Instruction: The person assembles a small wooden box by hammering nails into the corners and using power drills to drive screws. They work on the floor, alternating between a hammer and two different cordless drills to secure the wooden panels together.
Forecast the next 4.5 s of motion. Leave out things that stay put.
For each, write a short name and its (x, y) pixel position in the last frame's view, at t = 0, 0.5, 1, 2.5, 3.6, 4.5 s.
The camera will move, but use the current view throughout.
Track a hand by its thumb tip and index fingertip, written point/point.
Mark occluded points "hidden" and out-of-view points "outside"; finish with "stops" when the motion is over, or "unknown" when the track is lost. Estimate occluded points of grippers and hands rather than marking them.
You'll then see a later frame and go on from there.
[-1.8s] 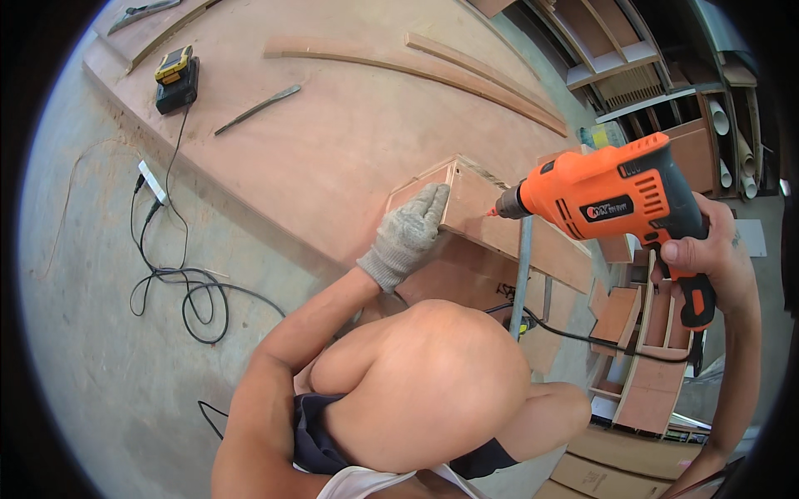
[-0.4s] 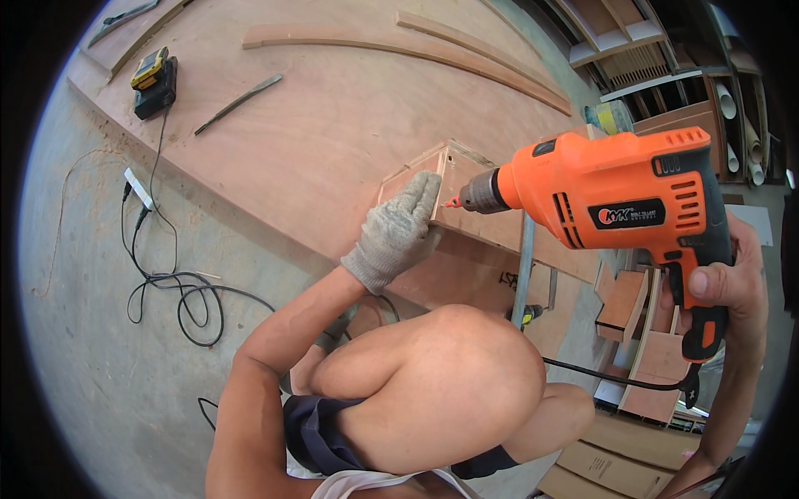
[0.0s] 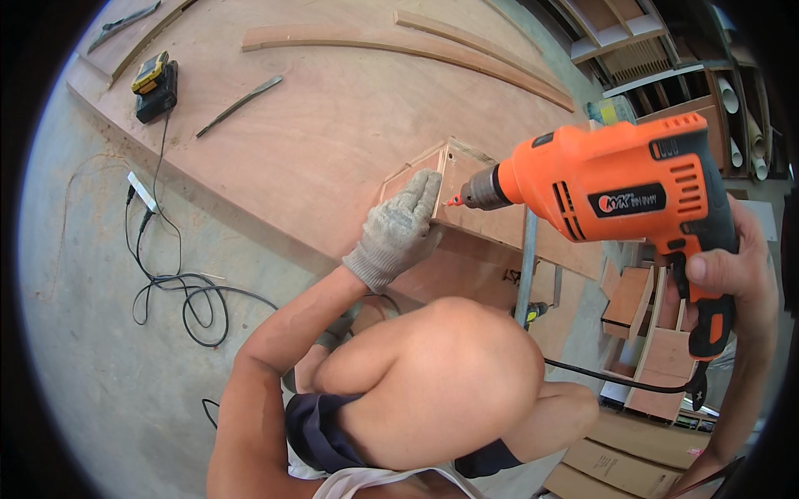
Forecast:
orange corded drill: (614, 187) (591, 169) (598, 174) (598, 181) (592, 167) (588, 173)
right hand: (673, 257)/(661, 203) (664, 242)/(650, 189) (670, 265)/(655, 208) (670, 262)/(650, 214) (670, 252)/(658, 204) (670, 267)/(647, 201)

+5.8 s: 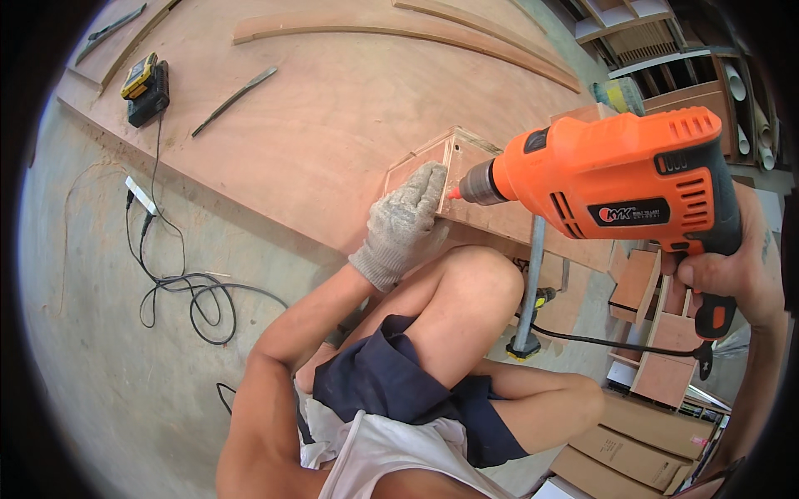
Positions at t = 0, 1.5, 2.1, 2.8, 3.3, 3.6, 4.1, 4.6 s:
orange corded drill: (617, 187) (622, 189) (626, 197) hidden (337, 173) (285, 151) (289, 148) (275, 155)
left hand: (436, 224)/(441, 168) (436, 220)/(437, 165) (435, 219)/(436, 166) (422, 224)/(419, 165) (265, 132)/(330, 104) (293, 116)/(295, 111) (307, 137)/(296, 112) (449, 226)/(446, 165)
right hand: (689, 273)/(679, 199) (685, 275)/(672, 209) (681, 280)/(671, 214) (757, 280)/(732, 199) (346, 273)/(357, 226) (412, 290)/(414, 271) (498, 279)/(523, 252) (495, 238)/(512, 181)

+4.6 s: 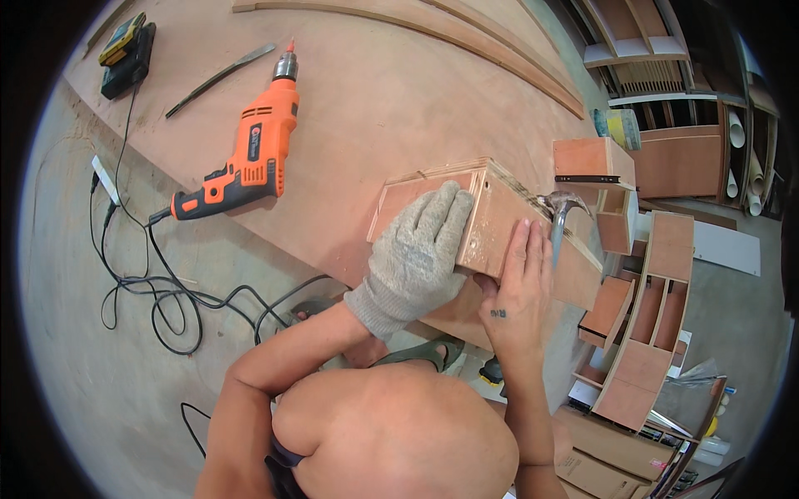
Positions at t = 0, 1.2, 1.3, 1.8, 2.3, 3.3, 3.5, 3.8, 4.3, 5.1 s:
black screw: hidden hidden hidden hidden hidden hidden (580, 317) (517, 269) (475, 243) hidden
left hand: (451, 261)/(461, 196) (465, 243)/(462, 187) (470, 243)/(461, 188) (473, 250)/(463, 184) (441, 232)/(446, 187) (423, 237)/(433, 180) (440, 241)/(451, 183) (452, 237)/(454, 186) (461, 242)/(457, 192) (465, 240)/(461, 192)
right hand: (497, 278)/(527, 223) (485, 278)/(473, 221) (485, 274)/(464, 229) (482, 273)/(461, 244) (595, 292)/(616, 271) (488, 303)/(491, 297) (572, 323)/(573, 319) (529, 272)/(532, 263) (491, 246)/(491, 236) (488, 260)/(470, 240)

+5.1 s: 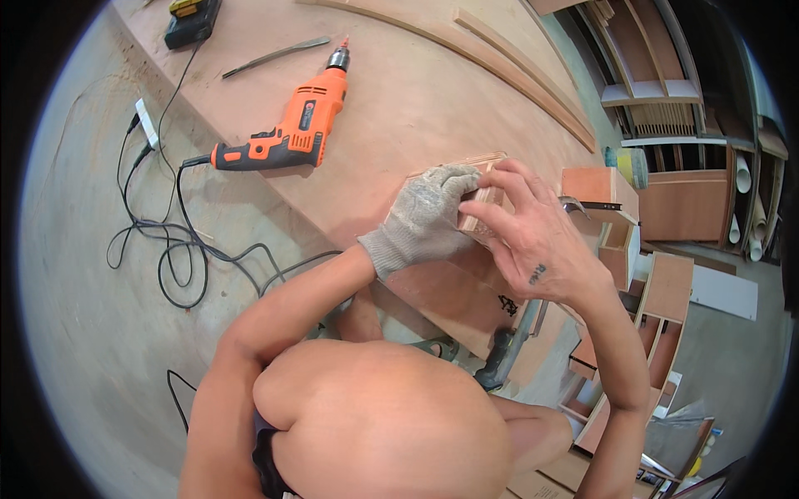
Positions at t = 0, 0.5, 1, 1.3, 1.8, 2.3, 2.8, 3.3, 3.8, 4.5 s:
grey and yellow cordless drill: (502, 344) (502, 344) (502, 344) (502, 344) (518, 340) (594, 381) (700, 289) (687, 220) (685, 210) (677, 203)
left hand: (475, 226)/(476, 181) (478, 228)/(470, 191) (458, 227)/(467, 179) (447, 223)/(460, 176) (431, 204)/(445, 159) (445, 223)/(456, 170) (460, 227)/(470, 180) stops
right hand: (495, 234)/(482, 214) (496, 235)/(483, 226) (621, 261)/(652, 240) (519, 356)/(538, 342) (477, 351)/(506, 341) (555, 362)/(574, 342) (652, 326)/(663, 272) (662, 300)/(661, 245) (652, 296)/(652, 242) (653, 290)/(648, 229)

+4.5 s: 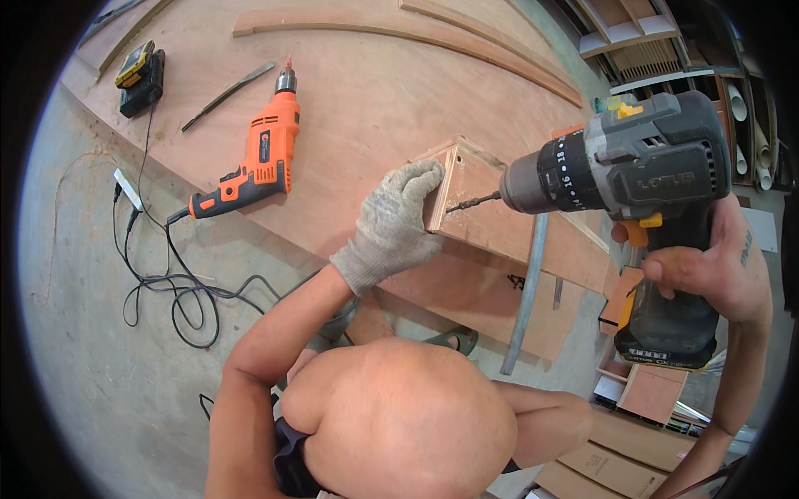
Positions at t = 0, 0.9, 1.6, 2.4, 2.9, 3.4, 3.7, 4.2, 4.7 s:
grey and yellow cordless drill: (647, 172) (656, 189) (649, 188) (624, 246) (576, 259) (567, 272) (553, 290) stops
left hand: (436, 224)/(438, 174) (431, 227)/(435, 169) (436, 224)/(440, 169) (427, 222)/(436, 181) (428, 223)/(434, 181) (445, 220)/(437, 174) (457, 228)/(445, 171) (463, 230)/(450, 172) (447, 220)/(445, 177)
right hand: (650, 268)/(636, 193) (639, 283)/(632, 206) (639, 284)/(627, 212) (627, 272)/(640, 225) (578, 285)/(590, 231) (507, 269)/(504, 223) (457, 247)/(445, 217) (465, 238)/(458, 224) (602, 249)/(601, 214)

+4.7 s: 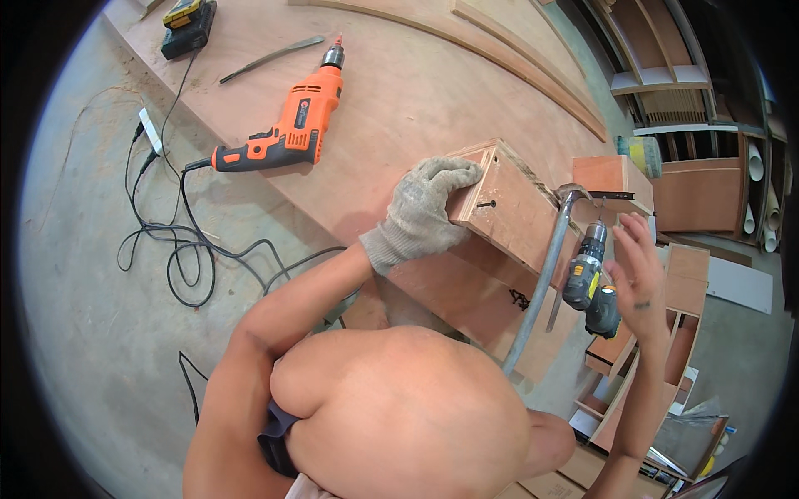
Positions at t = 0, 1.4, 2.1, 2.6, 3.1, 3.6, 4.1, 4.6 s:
grey and yellow cordless drill: (586, 277) (586, 277) (586, 277) (627, 291) (711, 244) (679, 215) (673, 204) (664, 197)
right hand: (608, 269)/(613, 235) (462, 231)/(468, 220) (606, 311)/(616, 269) (596, 305)/(609, 282) (690, 303)/(680, 250) (656, 279)/(651, 233) (649, 279)/(642, 218) (655, 282)/(637, 219)

